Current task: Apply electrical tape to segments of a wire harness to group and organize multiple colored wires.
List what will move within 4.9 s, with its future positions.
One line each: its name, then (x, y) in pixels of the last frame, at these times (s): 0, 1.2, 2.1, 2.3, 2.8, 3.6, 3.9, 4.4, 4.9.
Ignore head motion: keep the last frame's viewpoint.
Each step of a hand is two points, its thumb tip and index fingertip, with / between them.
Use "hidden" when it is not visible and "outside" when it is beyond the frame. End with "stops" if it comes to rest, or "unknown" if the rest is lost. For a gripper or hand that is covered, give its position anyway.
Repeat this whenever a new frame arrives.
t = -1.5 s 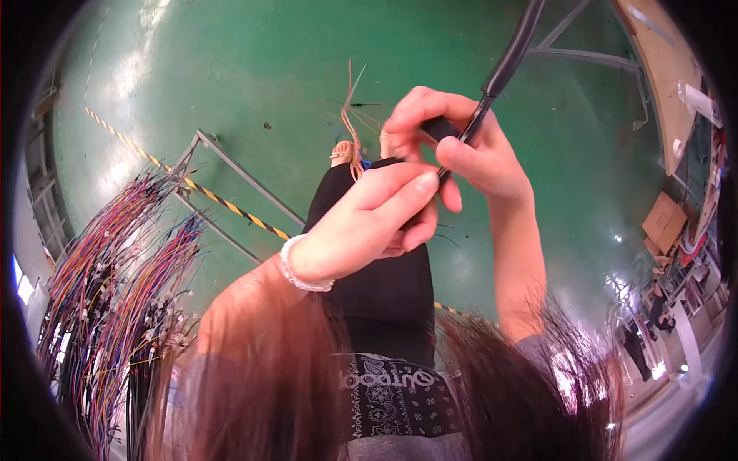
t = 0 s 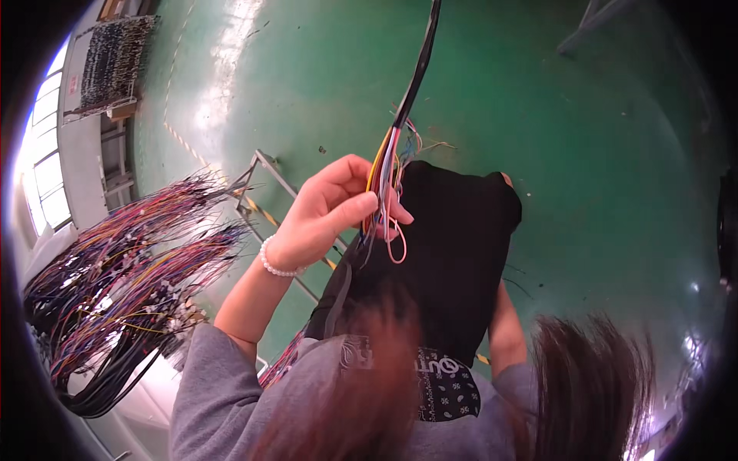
black-sleeved harness with multicolored wires: (385, 167) (395, 183) (395, 176) (392, 172) (393, 173) (395, 158) (385, 166) (396, 181) (394, 182)
black electrical tape roll: hidden (430, 256) (415, 229) (417, 227) (419, 240) (422, 260) (415, 264) (411, 248) (412, 240)
left hand: (375, 194)/(384, 184) (373, 214)/(401, 164) (368, 216)/(383, 185) (363, 204)/(371, 189) (368, 199)/(375, 188) (366, 234)/(368, 214) (377, 252)/(386, 233) (378, 236)/(391, 225) (379, 242)/(390, 225)
right hand: (491, 262)/(484, 268) (388, 254)/(402, 243) (385, 224)/(386, 215) (384, 224)/(382, 216) (372, 219)/(378, 212) (394, 243)/(391, 238) (385, 248)/(385, 235) (384, 235)/(398, 247) (381, 226)/(398, 238)

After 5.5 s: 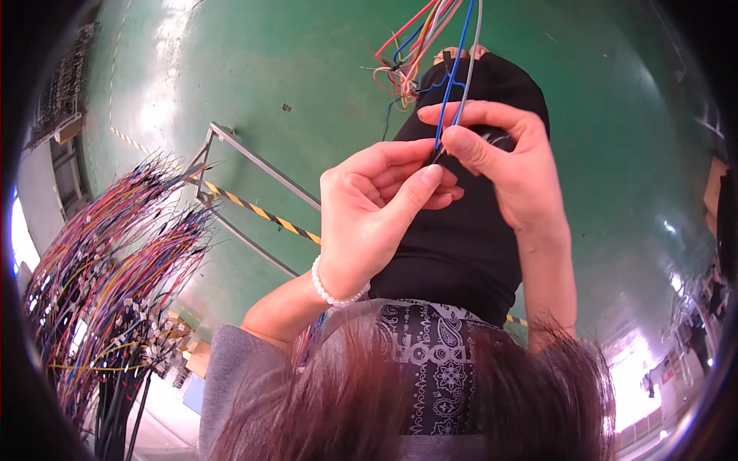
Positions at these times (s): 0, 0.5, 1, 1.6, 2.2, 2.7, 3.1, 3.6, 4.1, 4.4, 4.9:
black-sleeved harness with multicolored wires: (458, 55) (430, 39) (425, 25) (423, 14) (423, 13) (420, 15) (422, 15) (434, 16) (397, 7) outside outside
black electrical tape roll: (498, 142) (482, 103) (468, 102) (440, 107) (424, 103) (378, 106) (395, 92) (395, 93) (414, 94) (377, 86) (383, 90)
left hand: (431, 169)/(434, 145) (413, 156)/(399, 112) (406, 121)/(417, 127) (395, 110)/(407, 140) (395, 121)/(405, 150) (408, 138)/(404, 135) (401, 127)/(412, 159) (406, 122)/(423, 165) (389, 107)/(406, 151) (406, 129)/(404, 129) (394, 100)/(416, 156)
right hand: (451, 128)/(437, 111) (414, 91)/(418, 105) (403, 91)/(416, 104) (425, 111)/(397, 74) (427, 119)/(393, 92) (448, 103)/(395, 75) (409, 99)/(365, 76) (445, 79)/(406, 68) (417, 102)/(391, 93) (446, 85)/(417, 81) (410, 98)/(354, 84)

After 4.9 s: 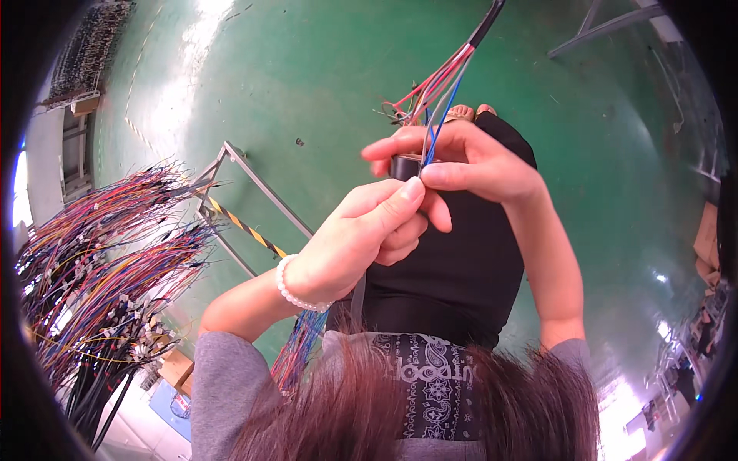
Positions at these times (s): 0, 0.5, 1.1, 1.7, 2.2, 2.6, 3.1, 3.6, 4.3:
black-sleeved harness with multicolored wires: (441, 90) (464, 91) (449, 86) (477, 99) (489, 98) (471, 98) (477, 112) (456, 109) (480, 98)
black electrical tape roll: (406, 167) (420, 157) (447, 139) (486, 168) (472, 164) hidden hidden hidden hidden
left hand: (415, 180)/(425, 225) (441, 211)/(435, 226) (421, 207)/(412, 204) (427, 213)/(414, 222) (441, 218)/(424, 233) (447, 219)/(427, 226) (428, 203)/(406, 210) (420, 211)/(429, 202) (457, 212)/(454, 209)
right hand: (427, 179)/(382, 156) (439, 168)/(408, 135) (506, 150)/(460, 167) (494, 185)/(458, 161) (484, 150)/(436, 143) (479, 261)/(475, 269) (501, 150)/(507, 162) (421, 227)/(432, 232) (468, 117)/(474, 112)

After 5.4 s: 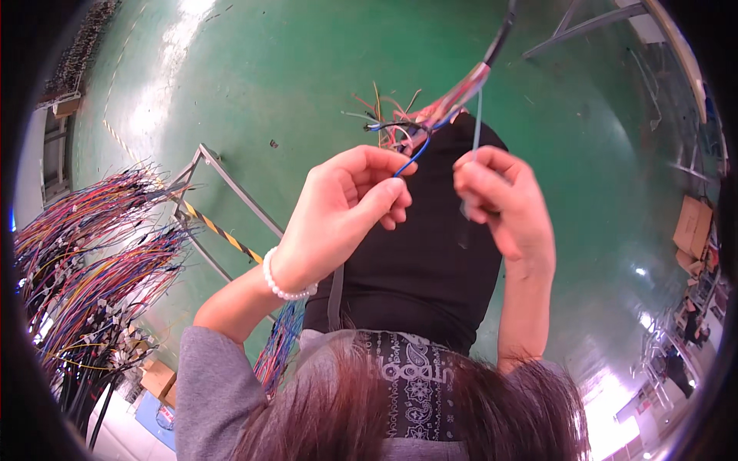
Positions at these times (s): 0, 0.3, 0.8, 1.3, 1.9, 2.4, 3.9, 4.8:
black-sleeved harness with multicolored wires: (450, 109) (439, 113) (445, 120) (447, 122) (438, 126) (431, 112) (421, 99) (421, 113)
black electrical tape roll: hidden hidden (478, 188) (472, 192) (457, 177) (451, 173) (427, 169) (439, 195)
left hand: (399, 177)/(407, 171) (410, 183)/(412, 171) (424, 181)/(429, 171) (433, 197)/(426, 172) (408, 206)/(384, 170) (405, 195)/(410, 180) (397, 178)/(398, 204) (394, 194)/(397, 179)
right hand: (464, 158)/(462, 164) (443, 198)/(441, 184) (432, 183)/(442, 178) (430, 184)/(440, 180) (408, 176)/(402, 171) (402, 167)/(404, 173) (438, 183)/(397, 150) (428, 227)/(425, 169)

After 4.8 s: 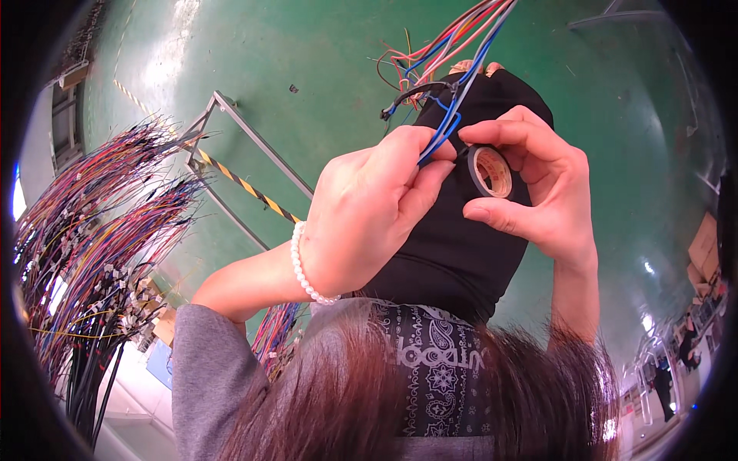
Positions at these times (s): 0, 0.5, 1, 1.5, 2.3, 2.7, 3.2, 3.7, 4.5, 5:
black-sleeved harness with multicolored wires: (473, 67) (472, 69) (471, 69) (476, 68) (469, 64) (475, 57) (483, 53) (466, 50) (487, 60) (474, 58)
black electrical tape roll: (485, 173) (483, 187) (485, 184) (475, 189) (474, 155) (470, 137) (479, 157) (397, 101) (460, 147) (408, 106)
left hand: (429, 162)/(436, 144) (430, 167)/(432, 156) (435, 178)/(436, 152) (426, 176)/(431, 161) (426, 165)/(439, 176) (432, 152)/(441, 164) (428, 157)/(430, 146) (436, 156)/(442, 145) (446, 174)/(451, 157) (363, 99)/(464, 193)
right hand: (468, 209)/(472, 137) (468, 217)/(470, 154) (473, 215)/(469, 155) (461, 228)/(460, 159) (475, 146)/(445, 124) (495, 149)/(449, 111) (498, 187)/(456, 110) (412, 102)/(429, 106) (464, 165)/(474, 140) (465, 142)/(448, 85)

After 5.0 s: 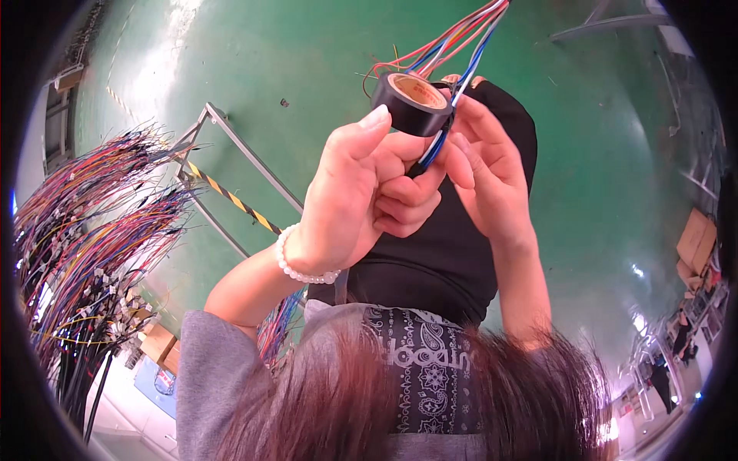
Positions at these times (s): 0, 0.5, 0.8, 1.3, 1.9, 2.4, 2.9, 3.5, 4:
black-sleeved harness with multicolored wires: (467, 63) (467, 65) (469, 60) (464, 64) (480, 68) (491, 62) (492, 72) (519, 68) (525, 74)
black electrical tape roll: (413, 103) (409, 99) (409, 88) (405, 114) (475, 154) (426, 114) (420, 120) (486, 142) (464, 117)
left hand: (377, 93)/(460, 182) (369, 84)/(419, 176) (372, 83)/(424, 176) (424, 133)/(438, 186) (443, 166)/(432, 161) (461, 164)/(448, 175) (445, 142)/(437, 210) (462, 181)/(455, 161) (473, 185)/(450, 210)
right hand: (459, 138)/(443, 89) (459, 131)/(447, 92) (447, 108)/(427, 83) (442, 115)/(413, 94) (511, 146)/(494, 154) (527, 134)/(518, 108) (429, 145)/(451, 105) (494, 169)/(520, 133) (473, 152)/(501, 105)

